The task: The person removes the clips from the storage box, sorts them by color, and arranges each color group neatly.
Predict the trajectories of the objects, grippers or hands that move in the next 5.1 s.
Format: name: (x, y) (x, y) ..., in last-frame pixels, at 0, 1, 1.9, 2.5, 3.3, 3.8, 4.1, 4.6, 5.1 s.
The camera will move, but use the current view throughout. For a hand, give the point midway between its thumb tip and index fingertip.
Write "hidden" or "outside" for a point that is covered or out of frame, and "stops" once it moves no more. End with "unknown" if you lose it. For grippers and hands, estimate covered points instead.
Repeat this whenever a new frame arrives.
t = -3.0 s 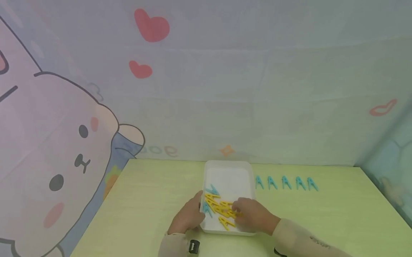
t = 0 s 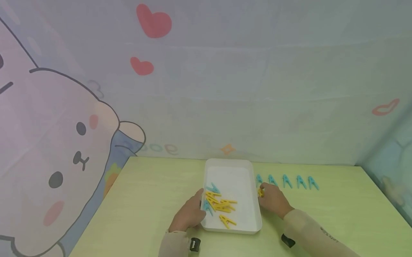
yellow clothespin: (227, 221) (227, 221) (222, 219) (225, 214) (245, 194) (262, 189) (272, 188) (275, 191) (275, 192)
right hand: (255, 189) (246, 172) (220, 215) (223, 211) (241, 189) (257, 183) (265, 183) (270, 187) (271, 190)

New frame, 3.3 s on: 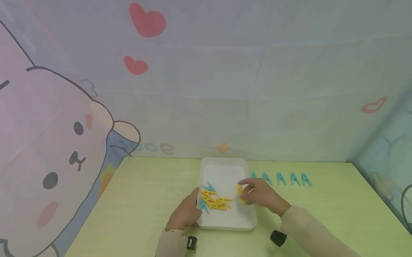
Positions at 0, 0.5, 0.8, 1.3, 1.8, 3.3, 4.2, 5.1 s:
yellow clothespin: (240, 191) (257, 186) (267, 186) (270, 188) (270, 190) (271, 193) stops
yellow clothespin: (223, 201) (223, 201) (223, 201) (223, 201) (223, 201) (223, 201) (223, 198) (244, 183)
right hand: (236, 186) (252, 180) (260, 181) (265, 185) (266, 187) (224, 191) (221, 194) (239, 179)

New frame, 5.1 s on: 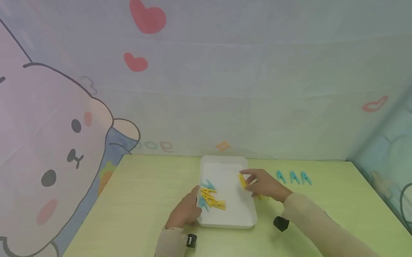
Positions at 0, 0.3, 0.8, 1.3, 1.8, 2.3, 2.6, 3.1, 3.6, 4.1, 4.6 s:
yellow clothespin: (243, 181) (254, 180) (276, 183) (285, 189) (284, 190) (284, 189) (285, 190) stops
right hand: (239, 178) (250, 176) (269, 178) (279, 186) (279, 187) (278, 181) (265, 174) (238, 168) (215, 200) (212, 200) (211, 199)

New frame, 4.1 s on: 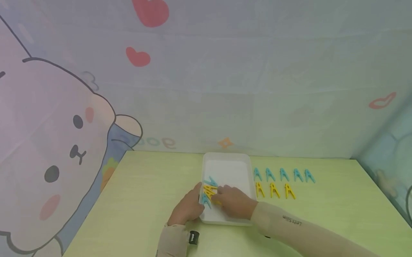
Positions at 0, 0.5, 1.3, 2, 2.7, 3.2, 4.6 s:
yellow clothespin: (217, 201) (218, 201) (234, 185) (260, 176) (288, 177) (299, 183) hidden
right hand: (215, 198) (214, 197) (231, 182) (255, 172) (281, 173) (291, 180) (293, 176)

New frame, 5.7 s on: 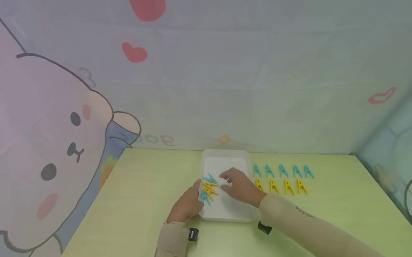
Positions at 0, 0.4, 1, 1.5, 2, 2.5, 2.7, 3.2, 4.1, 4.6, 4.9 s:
yellow clothespin: (209, 191) (209, 191) (207, 190) (212, 191) (221, 185) (246, 170) (259, 164) (298, 162) (313, 182) stops
right hand: (219, 178) (210, 184) (209, 187) (210, 187) (222, 181) (245, 168) (257, 162) (292, 160) (306, 182) stops

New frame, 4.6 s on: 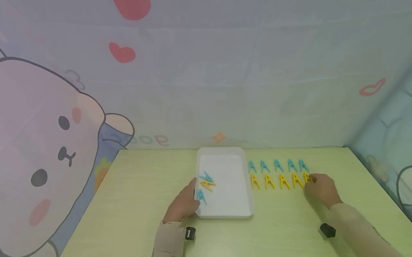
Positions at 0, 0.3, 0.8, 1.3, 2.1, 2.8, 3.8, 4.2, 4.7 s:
yellow clothespin: (207, 185) (207, 185) (207, 185) (207, 185) (207, 185) (205, 184) (229, 168) (261, 158) (305, 160)
right hand: (301, 178) (302, 177) (301, 151) (257, 144) (207, 175) (206, 180) (227, 164) (256, 156) (297, 156)

